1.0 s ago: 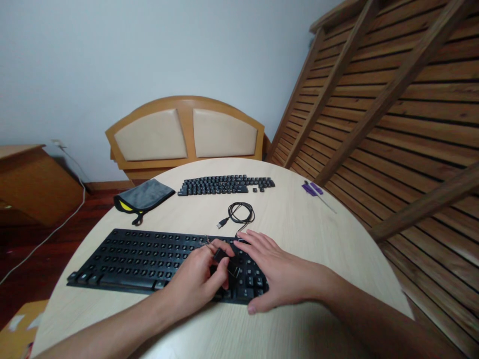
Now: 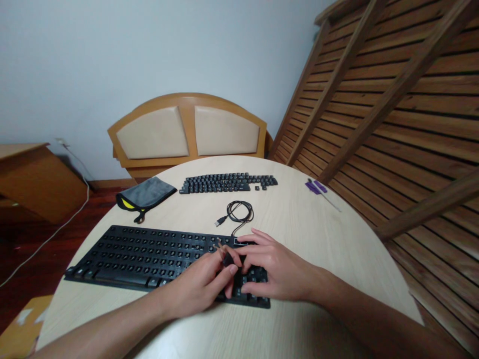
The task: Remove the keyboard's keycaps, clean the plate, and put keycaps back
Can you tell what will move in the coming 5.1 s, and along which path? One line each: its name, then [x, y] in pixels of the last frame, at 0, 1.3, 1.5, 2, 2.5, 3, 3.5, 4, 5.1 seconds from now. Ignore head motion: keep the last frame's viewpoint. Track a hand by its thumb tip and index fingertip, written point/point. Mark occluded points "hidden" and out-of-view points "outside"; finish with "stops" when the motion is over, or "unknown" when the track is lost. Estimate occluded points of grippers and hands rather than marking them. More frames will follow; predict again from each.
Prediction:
wire keycap puller with black handle: [226, 258] [222, 250] [223, 250] [225, 252] [227, 252] [227, 252] [229, 258] [232, 266] [225, 254]
small black keycap: hidden [273, 211] [273, 202] [270, 187] stops
left hand: [238, 264]/[239, 273] [230, 250]/[235, 254] [230, 250]/[235, 254] [232, 253]/[238, 256] [233, 253]/[239, 261] [233, 252]/[241, 258] [238, 263]/[242, 267] [242, 277]/[238, 290] [232, 257]/[236, 258]
right hand: [243, 296]/[241, 279] [276, 215]/[273, 213] [276, 205]/[273, 203] [272, 190]/[271, 187] [271, 190]/[269, 185] [274, 192]/[275, 182] [257, 297]/[255, 270] [256, 301]/[254, 280] [264, 241]/[261, 239]

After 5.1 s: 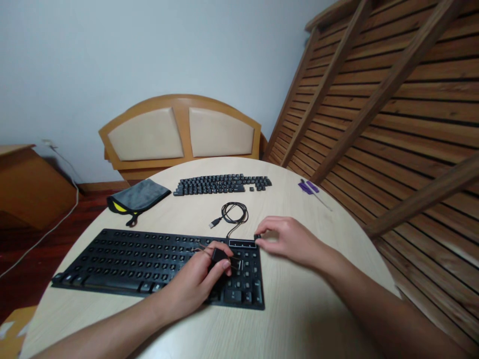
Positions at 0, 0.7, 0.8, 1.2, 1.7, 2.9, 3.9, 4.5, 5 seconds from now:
wire keycap puller with black handle: [219, 255] [223, 257] [222, 257] [222, 256] [223, 256] [240, 256] [240, 256] [238, 253] [232, 245]
small black keycap: [257, 236] [272, 191] [270, 189] stops
left hand: [226, 258]/[231, 259] [229, 259]/[230, 274] [229, 260]/[231, 273] [229, 260]/[232, 269] [229, 258]/[231, 272] [251, 259]/[251, 276] [250, 260]/[248, 275] [248, 255]/[249, 269] [242, 243]/[244, 252]
right hand: [259, 242]/[256, 239] [274, 193]/[272, 191] [273, 191]/[271, 188] [271, 190]/[268, 186] [272, 194]/[273, 183] [253, 315]/[258, 284] [257, 305]/[255, 288] [259, 305]/[255, 284] [261, 286]/[258, 268]

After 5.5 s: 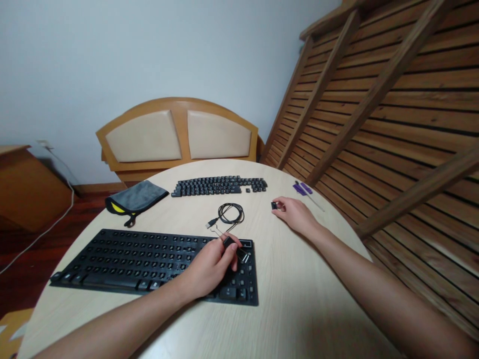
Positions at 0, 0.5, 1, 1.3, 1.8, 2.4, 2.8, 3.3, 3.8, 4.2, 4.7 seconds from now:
wire keycap puller with black handle: [228, 242] [229, 243] [229, 243] [229, 246] [231, 261] [232, 267] [233, 269] [239, 281] [232, 253] [229, 254] [223, 243]
long black keycap: [275, 205] [271, 189] stops
long black keycap: [251, 289] [251, 289] [251, 289] [251, 289] hidden hidden hidden hidden [242, 278] [242, 260] [250, 237]
left hand: [237, 241]/[241, 248] [237, 242]/[242, 249] [237, 241]/[242, 248] [237, 246]/[242, 254] [241, 265]/[242, 276] [243, 273]/[245, 285] [243, 276]/[241, 288] [248, 294]/[245, 297] [239, 257]/[239, 272] [238, 257]/[231, 281] [231, 243]/[236, 256]
right hand: [275, 211]/[273, 203] [271, 192]/[269, 186] [270, 193]/[269, 185] [272, 200]/[272, 192] [255, 281]/[255, 274] [245, 314]/[247, 285] [243, 314]/[245, 287] [245, 304]/[247, 287] [243, 289]/[244, 278] [242, 266]/[238, 259] [247, 245]/[245, 234]

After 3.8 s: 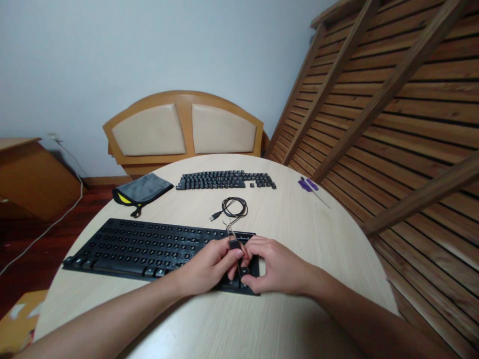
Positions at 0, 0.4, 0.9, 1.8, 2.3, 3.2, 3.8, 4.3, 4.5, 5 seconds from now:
wire keycap puller with black handle: [235, 245] [233, 247] [226, 236] [230, 240] [230, 240] [230, 240] [228, 238] [221, 250] [219, 252] [217, 254]
long black keycap: [245, 269] [245, 253] [253, 230] [271, 186] stops
left hand: [243, 249]/[243, 264] [241, 250]/[234, 272] [235, 236]/[240, 248] [238, 240]/[239, 259] [238, 240]/[238, 262] [238, 239]/[242, 253] [237, 238]/[239, 257] [229, 256]/[230, 263] [224, 259]/[228, 265] [224, 262]/[223, 270]
right hand: [246, 280]/[247, 270] [245, 258]/[241, 252] [250, 238]/[249, 228] [272, 190]/[268, 187] [272, 189]/[268, 186] [272, 188]/[268, 185] [272, 189]/[269, 181] [251, 234]/[248, 236] [233, 289]/[238, 275] [229, 297]/[235, 278]

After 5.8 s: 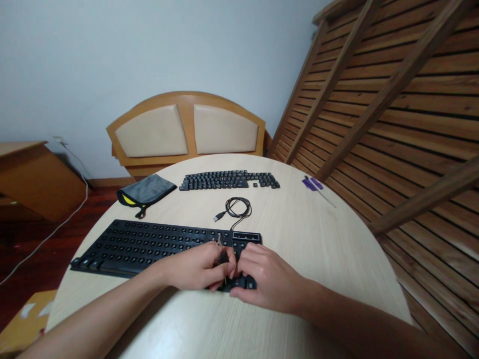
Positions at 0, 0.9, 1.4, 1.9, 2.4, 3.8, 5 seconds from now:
black keyboard: [172, 252] [170, 255] [170, 255] [170, 255] [170, 255] [186, 249] [272, 257]
wire keycap puller with black handle: [222, 256] [214, 228] [215, 228] [215, 228] [212, 224] [224, 239] [198, 209]
long black keycap: hidden [263, 216] [267, 191] [265, 187] stops
left hand: [236, 271]/[230, 277] [229, 224]/[231, 232] [230, 224]/[232, 232] [228, 224]/[232, 234] [226, 219]/[227, 224] [236, 241]/[241, 248] [213, 212]/[214, 218]
right hand: [231, 296]/[237, 278] [260, 221]/[260, 217] [268, 193]/[265, 191] [267, 190]/[264, 187] [252, 209]/[253, 210] [252, 281]/[246, 254] [270, 293]/[243, 242]

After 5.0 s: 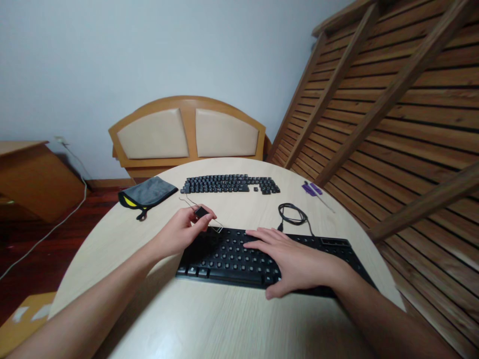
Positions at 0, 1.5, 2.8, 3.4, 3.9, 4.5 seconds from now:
black keyboard: [273, 261] [292, 249] stops
wire keycap puller with black handle: [201, 212] [219, 226] [216, 227] [217, 226] [219, 224] [225, 217]
small black keycap: [182, 270] [182, 270] [182, 270] [182, 270] [202, 249] [194, 215]
left hand: [216, 216]/[215, 222] [201, 260]/[202, 247] [205, 259]/[200, 252] [206, 257]/[201, 250] [205, 256]/[202, 251] [194, 218]/[197, 214]
right hand: [270, 298]/[243, 246] [206, 226]/[211, 227] [206, 227]/[207, 233] [208, 226]/[207, 236] [209, 222]/[209, 233] [213, 213]/[212, 224]

